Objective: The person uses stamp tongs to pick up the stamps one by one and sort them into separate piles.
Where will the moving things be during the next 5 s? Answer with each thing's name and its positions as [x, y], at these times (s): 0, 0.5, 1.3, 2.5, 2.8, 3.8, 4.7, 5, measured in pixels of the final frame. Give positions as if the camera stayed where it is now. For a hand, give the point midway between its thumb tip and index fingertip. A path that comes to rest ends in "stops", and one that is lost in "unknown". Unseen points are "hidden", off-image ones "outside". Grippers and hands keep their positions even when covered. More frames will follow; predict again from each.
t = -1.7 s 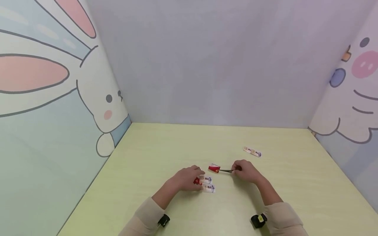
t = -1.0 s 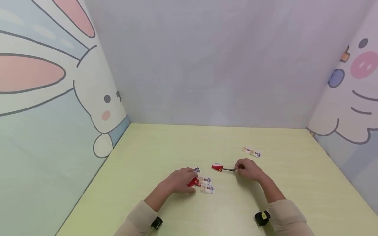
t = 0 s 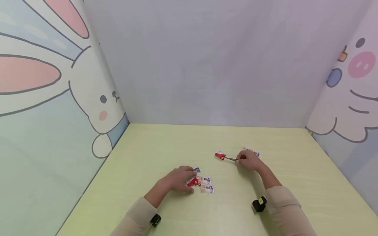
metal stamp tongs: [233, 159] [233, 157] [231, 156] [229, 161] [225, 162] [211, 168] [206, 170] [208, 168]
right hand: [240, 162] [239, 160] [238, 160] [236, 165] [232, 166] [217, 171] stops

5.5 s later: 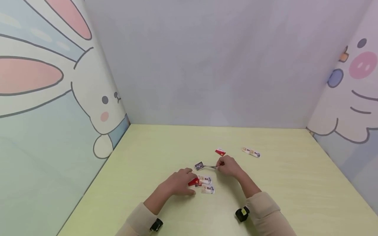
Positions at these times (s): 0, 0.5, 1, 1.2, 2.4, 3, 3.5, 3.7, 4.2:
metal stamp tongs: [212, 167] [210, 162] [209, 159] [209, 158] [208, 156] [212, 158] [213, 162] [215, 163] [216, 167]
small dark blue stamp: [199, 166] [198, 161] [197, 156] stops
left hand: [196, 189] [196, 191] [201, 194] [202, 195] [204, 198] stops
right hand: [219, 170] [217, 166] [215, 162] [215, 161] [213, 160] [218, 163] [220, 167] [221, 168] [224, 173]

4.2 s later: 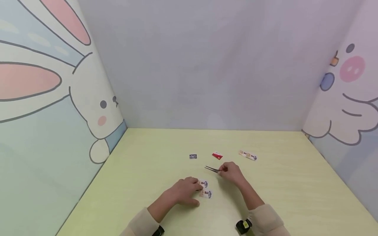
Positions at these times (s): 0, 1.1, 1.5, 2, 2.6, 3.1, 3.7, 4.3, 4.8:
metal stamp tongs: [213, 170] [216, 180] [218, 182] [216, 184] [216, 184] [217, 184] [220, 183] [225, 180] [231, 178]
white illustrated stamp: [203, 183] [203, 183] [203, 183] [203, 183] [202, 182] [203, 181] [206, 179] [211, 177] [217, 174]
left hand: [201, 200] [201, 199] [201, 199] [201, 199] [201, 199] [200, 201] [201, 205] [203, 208] [202, 205]
right hand: [220, 175] [224, 184] [225, 188] [224, 189] [223, 189] [225, 190] [228, 188] [234, 186] [239, 184]

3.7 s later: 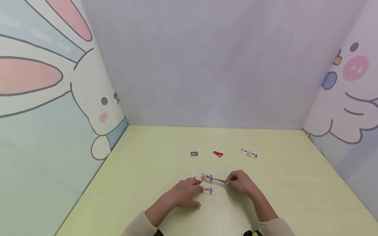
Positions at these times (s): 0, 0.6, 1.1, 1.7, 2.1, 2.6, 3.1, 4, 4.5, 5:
metal stamp tongs: [221, 180] [226, 178] [232, 176] [238, 174] [244, 174] [250, 171] [255, 167] [260, 162] stops
white illustrated stamp: [207, 177] [212, 175] [218, 172] [225, 169] [230, 168] [236, 164] [242, 161] [246, 154] stops
right hand: [229, 186] [234, 184] [240, 182] [247, 181] [253, 180] [259, 178] [264, 174] [268, 169] stops

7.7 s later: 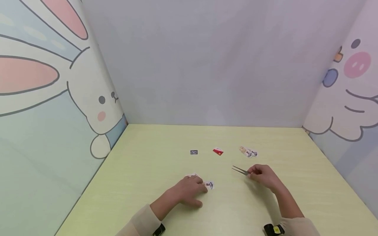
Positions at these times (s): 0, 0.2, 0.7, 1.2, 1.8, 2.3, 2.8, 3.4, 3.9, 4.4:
metal stamp tongs: [242, 170] [241, 169] [238, 176] [235, 179] [230, 181] [225, 182] stops
right hand: [251, 177] [249, 175] [247, 180] [244, 182] [238, 184] [233, 185] [231, 186] [230, 187] [231, 186] [234, 186]

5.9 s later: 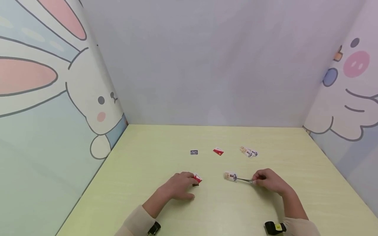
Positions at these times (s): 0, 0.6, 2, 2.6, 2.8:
metal stamp tongs: [246, 180] [255, 177] [265, 169] [268, 167] [269, 165]
white illustrated stamp: [230, 176] [239, 172] [250, 164] [253, 161] [254, 158]
right hand: [255, 184] [265, 181] [276, 175] [280, 173] [281, 171]

